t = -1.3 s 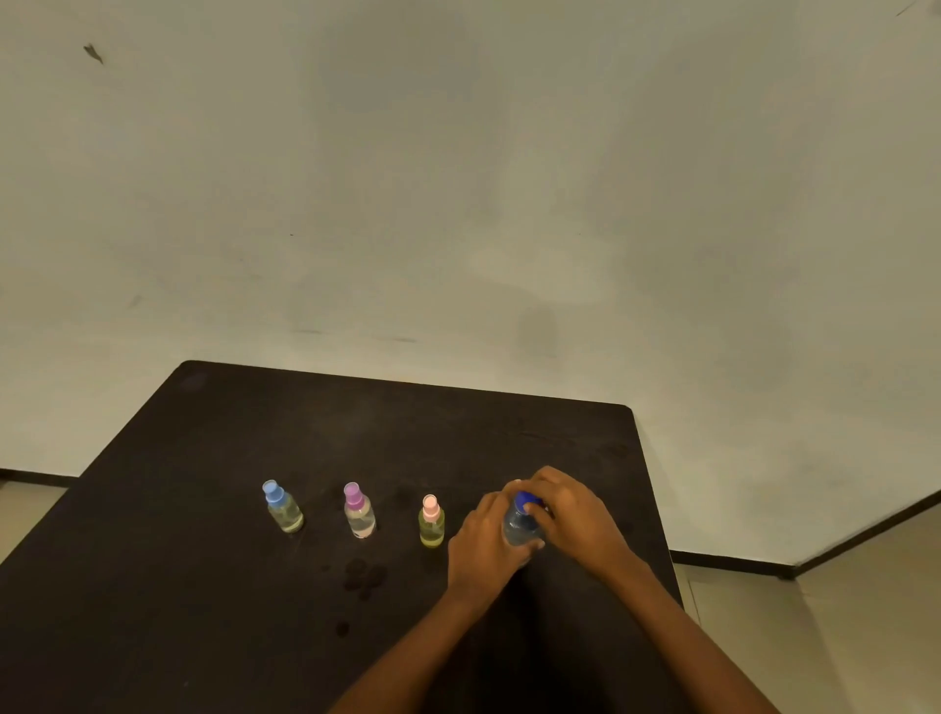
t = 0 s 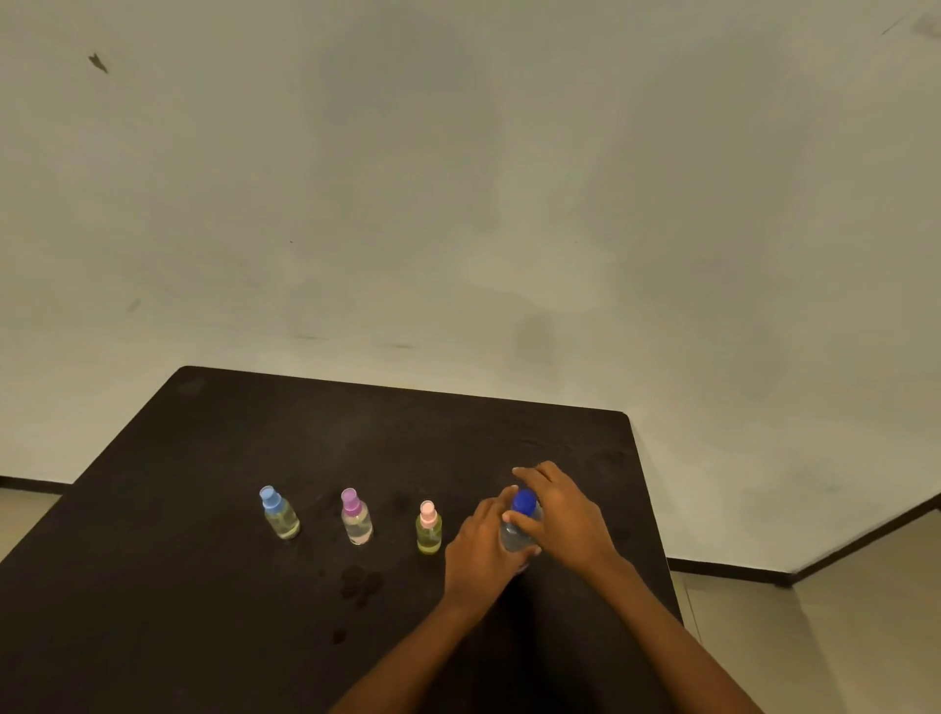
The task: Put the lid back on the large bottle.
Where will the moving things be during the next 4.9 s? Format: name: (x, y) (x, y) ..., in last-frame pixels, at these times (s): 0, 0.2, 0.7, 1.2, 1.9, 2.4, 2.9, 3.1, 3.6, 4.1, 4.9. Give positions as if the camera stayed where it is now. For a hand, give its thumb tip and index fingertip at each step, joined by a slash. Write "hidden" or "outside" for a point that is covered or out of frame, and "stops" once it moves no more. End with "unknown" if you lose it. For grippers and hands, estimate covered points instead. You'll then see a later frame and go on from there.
left hand: (543, 544)/(515, 488) (539, 543)/(518, 497) (542, 544)/(513, 489) (540, 544)/(516, 501) (539, 544)/(514, 495) (538, 543)/(515, 496) (541, 545)/(514, 494) (542, 544)/(513, 494) (541, 543)/(515, 495) (535, 543)/(515, 495) (533, 539)/(492, 473)
right hand: (505, 509)/(509, 468) (518, 512)/(506, 491) (505, 499)/(517, 477) (517, 505)/(509, 488) (510, 513)/(498, 485) (501, 501)/(515, 482) (510, 506)/(509, 487) (501, 501)/(514, 485) (510, 504)/(511, 493) (506, 494)/(512, 490) (502, 508)/(533, 468)

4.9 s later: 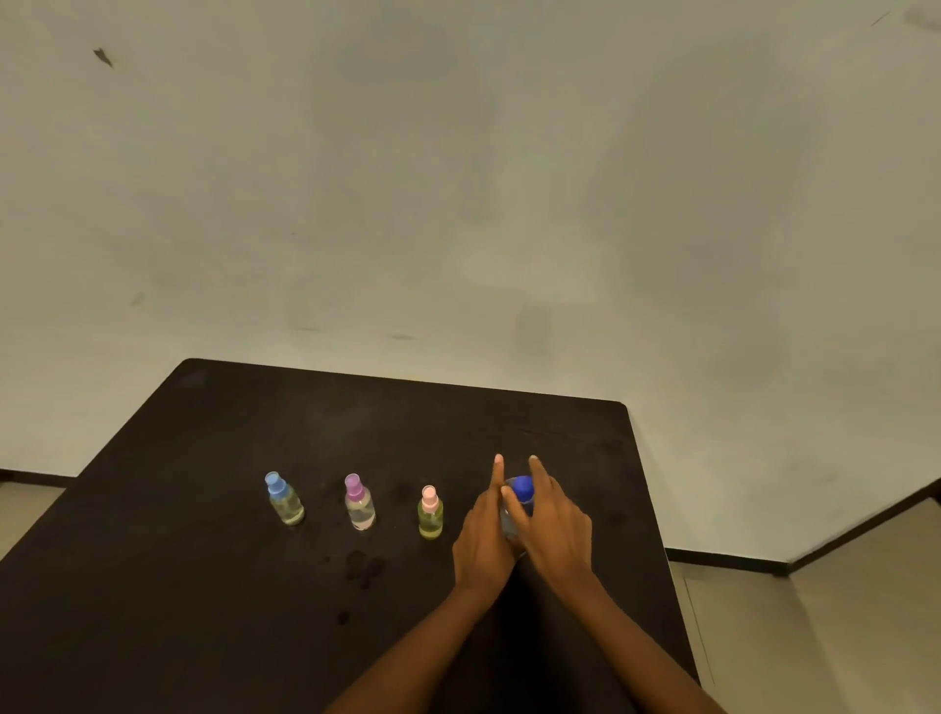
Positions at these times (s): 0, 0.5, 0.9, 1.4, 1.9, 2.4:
left hand: (532, 523)/(492, 458) (442, 563)/(441, 532) (437, 556)/(438, 527) (287, 537)/(248, 514) (294, 508)/(287, 492) (296, 514)/(282, 482)
right hand: (502, 492)/(533, 454) (484, 552)/(528, 503) (482, 538)/(520, 502) (418, 545)/(446, 520) (420, 521)/(436, 506) (416, 525)/(445, 502)

